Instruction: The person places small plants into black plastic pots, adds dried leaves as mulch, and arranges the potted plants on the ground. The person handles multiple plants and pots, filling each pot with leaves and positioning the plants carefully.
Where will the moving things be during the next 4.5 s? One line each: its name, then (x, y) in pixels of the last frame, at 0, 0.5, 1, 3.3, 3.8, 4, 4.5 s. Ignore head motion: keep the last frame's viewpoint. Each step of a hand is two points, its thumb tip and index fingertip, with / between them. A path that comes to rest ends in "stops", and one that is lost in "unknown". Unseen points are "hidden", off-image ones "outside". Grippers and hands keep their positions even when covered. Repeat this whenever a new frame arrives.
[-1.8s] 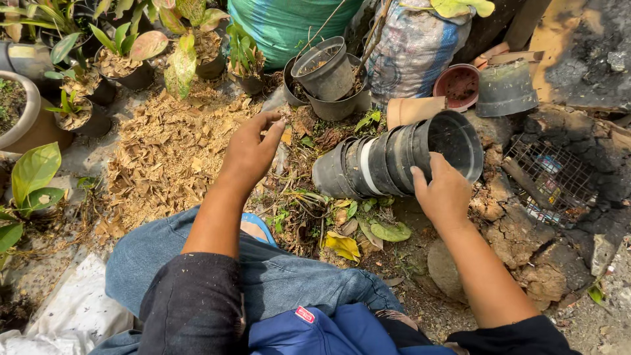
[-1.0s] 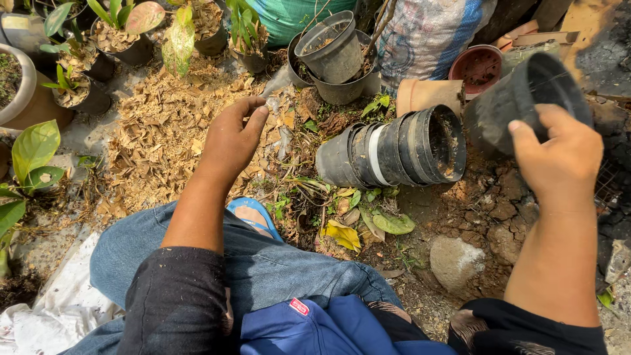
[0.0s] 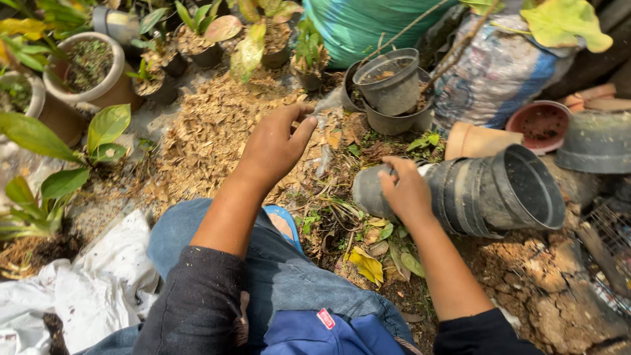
left hand: (316, 119)/(312, 111) (93, 94)/(83, 92) (31, 163)/(28, 178) (120, 141)/(144, 131) (104, 139)/(125, 119) (112, 146)/(144, 148) (88, 145)/(121, 148)
right hand: (383, 174)/(387, 160) (37, 140)/(35, 132) (29, 190)/(37, 171) (59, 141)/(46, 118) (54, 139)/(43, 119) (46, 128)/(42, 107) (19, 133)/(14, 112)

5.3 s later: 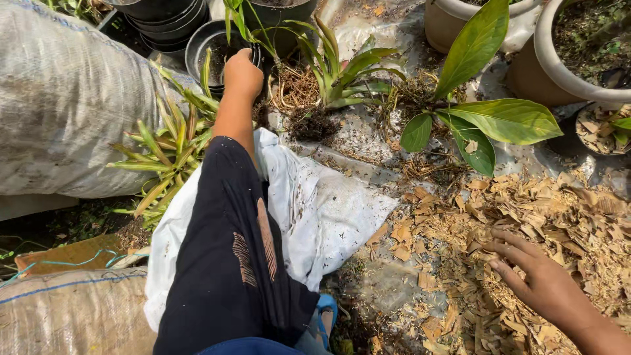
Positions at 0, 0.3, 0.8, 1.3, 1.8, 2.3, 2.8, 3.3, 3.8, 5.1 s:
small black plastic pot: (219, 53) (227, 49) (223, 40) (356, 198) outside (441, 304) (494, 336) (522, 346) (444, 248) (501, 306)
handful of dried leaves: hidden hidden hidden hidden hidden hidden (570, 354) (526, 348) (444, 259) (498, 314)
left hand: (251, 63)/(250, 46) (241, 63)/(242, 65) (198, 26)/(190, 16) unknown
right hand: (489, 265)/(487, 248) (509, 267)/(508, 256) (510, 265)/(508, 251) (558, 320)/(540, 301) outside outside outside/(568, 341) outside/(531, 323) (430, 327)/(431, 299) (590, 324)/(612, 313)

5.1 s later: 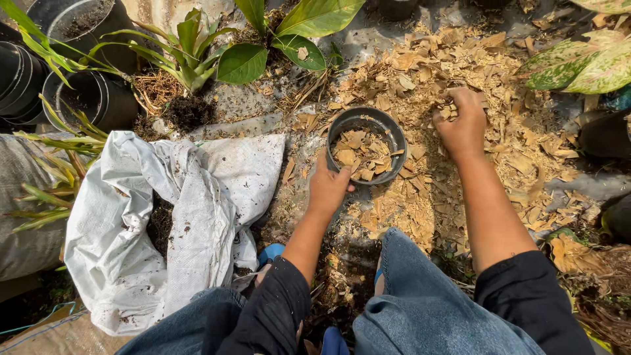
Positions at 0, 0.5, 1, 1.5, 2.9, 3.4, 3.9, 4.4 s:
small black plastic pot: (366, 146) (353, 149) (366, 150) (376, 149) (366, 153) stops
plant with four broad green leaves: (272, 41) (272, 41) (272, 41) (272, 41) (272, 25) (258, 3) outside (229, 208)
left hand: (346, 169)/(325, 147) (333, 173)/(315, 153) (345, 173)/(327, 153) (357, 172)/(333, 154) (275, 33)/(258, 13) (264, 14)/(251, 6) (118, 20)/(131, 18) (217, 231)/(234, 214)
right hand: (435, 118)/(441, 98) (401, 151)/(400, 123) (441, 153)/(424, 135) (394, 159)/(390, 119) (421, 143)/(409, 136) (413, 150)/(405, 141) (401, 171)/(394, 155) (323, 283)/(319, 255)

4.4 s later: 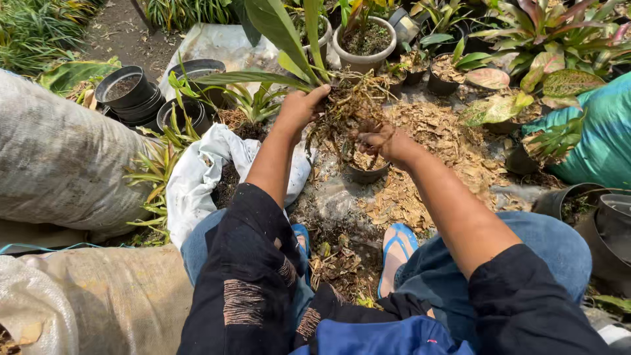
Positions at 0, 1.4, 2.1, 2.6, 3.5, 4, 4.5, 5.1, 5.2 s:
plant with four broad green leaves: (325, 91) (387, 97) (380, 119) (371, 123) (366, 128) (369, 121) (377, 129) stops
left hand: (326, 86)/(326, 96) (359, 128)/(356, 121) (367, 148)/(360, 139) (370, 152)/(357, 140) (365, 144)/(363, 133) (374, 137)/(371, 131) (367, 157)/(365, 146) stops
right hand: (360, 140)/(357, 135) (380, 118)/(381, 109) (372, 140)/(378, 133) (381, 136)/(378, 124) (375, 148)/(379, 138) (386, 133)/(394, 118) (379, 147)/(373, 135) (382, 155)/(382, 148) (381, 151)/(381, 145)

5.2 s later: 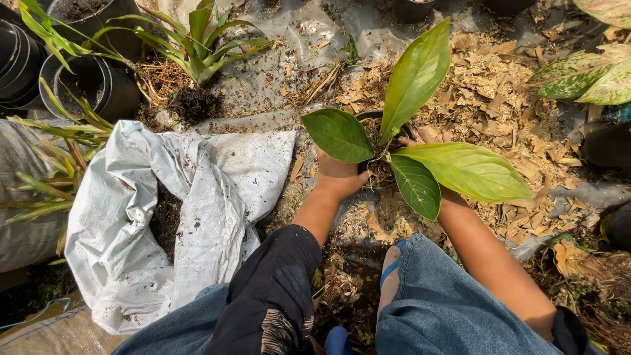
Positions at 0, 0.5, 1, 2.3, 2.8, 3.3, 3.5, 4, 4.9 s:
small black plastic pot: (379, 148) (379, 148) (379, 148) (379, 148) (379, 148) (379, 148) (379, 148) (379, 148) (368, 157)
plant with four broad green leaves: (386, 151) (371, 153) (379, 150) (382, 154) (385, 151) (382, 149) (381, 141) (380, 153) (366, 161)
left hand: (367, 175)/(365, 152) (366, 164)/(352, 142) (366, 156)/(362, 154) (365, 154)/(355, 145) (386, 160)/(361, 149) (388, 155)/(377, 140) (387, 149)/(374, 136) (383, 163)/(370, 149) (338, 147)/(334, 133)
right hand: (391, 166)/(392, 153) (376, 159)/(377, 150) (408, 157)/(411, 138) (382, 187)/(382, 176) (438, 181)/(426, 153) (418, 188)/(410, 176) (371, 185)/(361, 173) (357, 205)/(366, 185) (434, 191)/(452, 161)

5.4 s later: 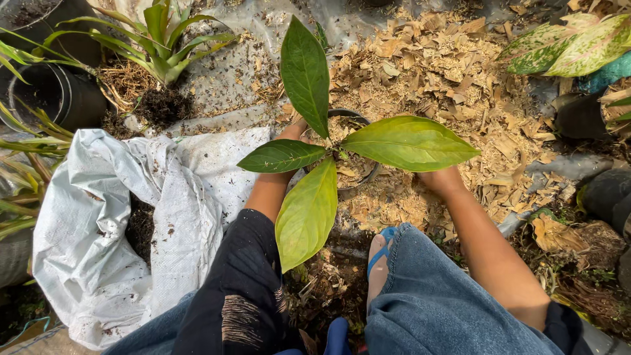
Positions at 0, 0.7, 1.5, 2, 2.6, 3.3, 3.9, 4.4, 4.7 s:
left hand: (310, 132)/(315, 110) (342, 165)/(338, 144) (342, 168)/(339, 147) (338, 162)/(337, 142) (335, 153)/(331, 125) (320, 178)/(311, 154) (318, 176)/(310, 157) (326, 119)/(327, 105) (329, 113)/(332, 101)
right hand: (417, 165)/(406, 140) (363, 158)/(360, 146) (400, 171)/(391, 146) (356, 140)/(355, 107) (357, 162)/(349, 141) (433, 178)/(477, 156) (427, 145)/(443, 127) (362, 141)/(353, 117) (355, 148)/(344, 115)

